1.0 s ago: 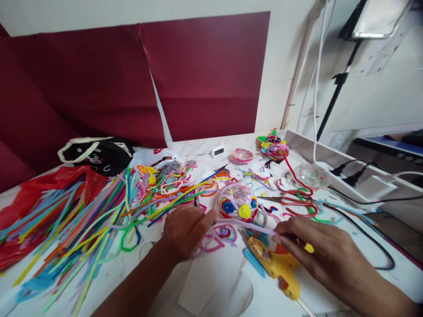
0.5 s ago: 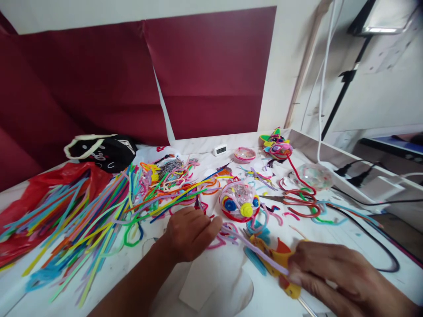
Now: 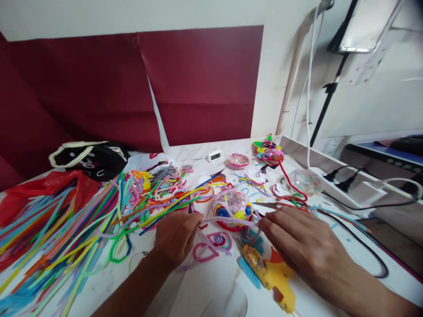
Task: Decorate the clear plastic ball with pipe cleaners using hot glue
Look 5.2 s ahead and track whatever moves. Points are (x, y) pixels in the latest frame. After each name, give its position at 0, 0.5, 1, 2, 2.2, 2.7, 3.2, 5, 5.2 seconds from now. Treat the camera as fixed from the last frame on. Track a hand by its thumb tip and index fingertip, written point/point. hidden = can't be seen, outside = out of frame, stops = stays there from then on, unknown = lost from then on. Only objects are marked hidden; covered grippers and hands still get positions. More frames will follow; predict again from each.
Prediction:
long lavender pipe cleaner: (226, 220) (226, 225) (226, 233) (233, 233) (241, 245) (244, 255) (232, 249) (178, 265) (178, 265)
left hand: (198, 225)/(202, 219) (201, 231)/(207, 226) unknown
right hand: (269, 236)/(262, 236) (266, 222)/(264, 228) (263, 220)/(259, 220) (269, 225)/(265, 227) (270, 228)/(266, 228) (275, 236)/(268, 237) (270, 233)/(268, 234) (268, 225)/(264, 227) (265, 239)/(259, 239)

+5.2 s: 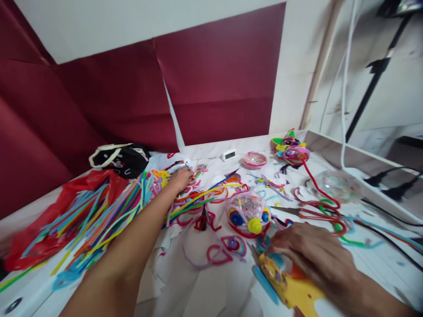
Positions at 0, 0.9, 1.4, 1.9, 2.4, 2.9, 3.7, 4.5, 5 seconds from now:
tangle of purple and yellow pipe cleaner scraps: (270, 184) (270, 184) (272, 180) (276, 164) (267, 161) (265, 164) (265, 161) (265, 161) (268, 185)
right hand: (286, 253)/(278, 252) (277, 184)/(278, 180) (280, 186)/(281, 179) (284, 165)/(285, 165) (275, 163)/(271, 162) (277, 167)/(274, 164) (275, 160)/(272, 162) (275, 159)/(275, 161) (287, 175)/(286, 177)

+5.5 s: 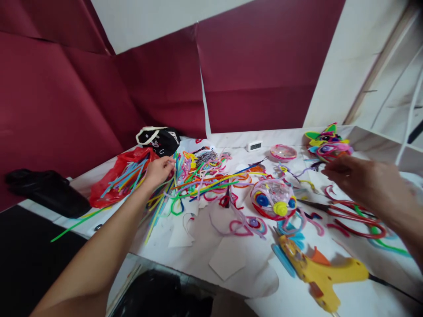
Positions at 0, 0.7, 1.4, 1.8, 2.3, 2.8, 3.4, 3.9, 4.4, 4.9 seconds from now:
short orange pipe cleaner: hidden hidden hidden hidden hidden (195, 157) (212, 158) (251, 184) (250, 189) (253, 191)
left hand: (178, 164)/(178, 165) (187, 192)/(188, 191) (190, 181)/(193, 182) (198, 179)/(197, 181) (196, 169)/(194, 173) (189, 155)/(190, 157) (206, 156)/(206, 158) (242, 179)/(242, 182) (243, 193)/(248, 195) (247, 199)/(248, 197)
right hand: (327, 175)/(329, 172) (326, 190)/(327, 190) (319, 198)/(318, 196) (319, 198)/(320, 199) (319, 196)/(317, 198) (318, 197)/(316, 198) (311, 192)/(309, 194) (256, 181)/(257, 187) (257, 184)/(255, 187) (259, 184)/(259, 189)

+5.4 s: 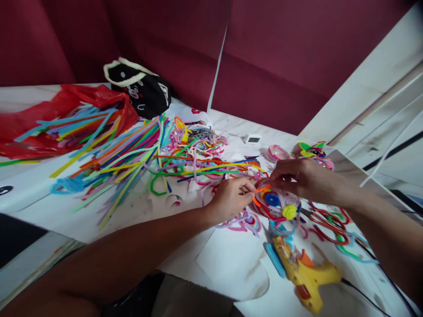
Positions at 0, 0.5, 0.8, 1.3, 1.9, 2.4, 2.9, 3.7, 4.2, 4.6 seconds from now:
short orange pipe cleaner: (262, 189) (262, 188) (263, 185) (286, 194) (318, 241) (311, 262) (323, 243) (319, 234) (309, 232) (303, 234)
left hand: (253, 196)/(256, 195) (252, 195)/(254, 194) (253, 190)/(256, 187) (281, 197)/(274, 199) (332, 244)/(300, 241) (332, 280)/(302, 269) (332, 253)/(308, 256) (331, 246)/(309, 247) (320, 241)/(301, 240) (314, 239)/(293, 238)
right hand: (273, 183)/(272, 188) (273, 182)/(271, 187) (279, 183)/(274, 186) (304, 198)/(296, 201) (326, 256)/(317, 262) (319, 268)/(317, 286) (337, 258)/(327, 265) (328, 246)/(321, 250) (317, 245)/(310, 255) (311, 247)/(307, 254)

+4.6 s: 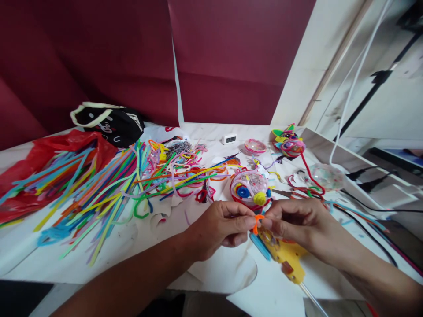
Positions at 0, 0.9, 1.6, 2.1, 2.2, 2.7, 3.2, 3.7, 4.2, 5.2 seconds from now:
clear plastic ball with blue eyes and yellow nose: (251, 190) (251, 190) (264, 192) (268, 194) (268, 194) (271, 193) (266, 185) (266, 185) (266, 185) (258, 187)
short orange pipe cleaner: (258, 219) (272, 178) (288, 175) (264, 181) (263, 183) (263, 179) (260, 171) (259, 173) (262, 178) (259, 171)
left hand: (261, 222)/(254, 225) (244, 209)/(234, 180) (255, 209)/(251, 174) (259, 210)/(261, 176) (258, 209)/(261, 175) (254, 188)/(262, 176) (251, 170)/(254, 170) (257, 168)/(258, 178) (263, 175)/(257, 188) (248, 185)/(246, 171)
right hand: (261, 230)/(267, 236) (275, 181)/(276, 185) (296, 179)/(294, 183) (269, 184)/(271, 188) (267, 184)/(270, 190) (267, 182)/(271, 186) (264, 173)/(266, 176) (264, 172)/(265, 178) (273, 179)/(265, 182) (270, 172)/(269, 174)

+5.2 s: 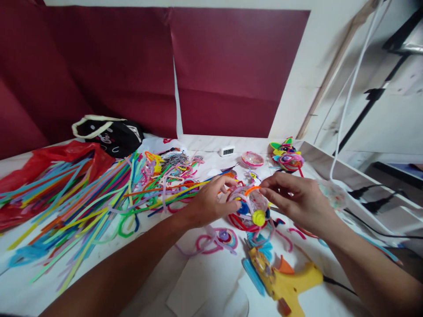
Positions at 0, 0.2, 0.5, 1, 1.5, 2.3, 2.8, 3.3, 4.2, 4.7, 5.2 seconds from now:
clear plastic ball with blue eyes and yellow nose: (249, 209) (248, 208) (254, 209) (260, 213) (262, 213) (262, 213) (263, 213) (264, 213) stops
short orange pipe cleaner: (252, 189) (253, 191) (251, 192) (252, 199) (253, 201) (254, 203) (254, 202) (255, 203) (257, 201) (264, 198) (261, 200)
left hand: (240, 205)/(238, 188) (248, 228)/(240, 193) (258, 229)/(248, 190) (255, 223)/(256, 194) (248, 204)/(256, 194) (249, 206)/(256, 193) (248, 206)/(257, 193) (249, 206)/(257, 193) (251, 207)/(260, 198) stops
right hand: (263, 191)/(262, 193) (263, 193)/(262, 194) (264, 194)/(261, 195) (264, 197)/(256, 198) (263, 199)/(251, 198) (262, 201)/(250, 201) (262, 200)/(257, 208) (262, 200)/(253, 205) (265, 197)/(259, 198) (281, 204)/(268, 199) (280, 204)/(268, 203)

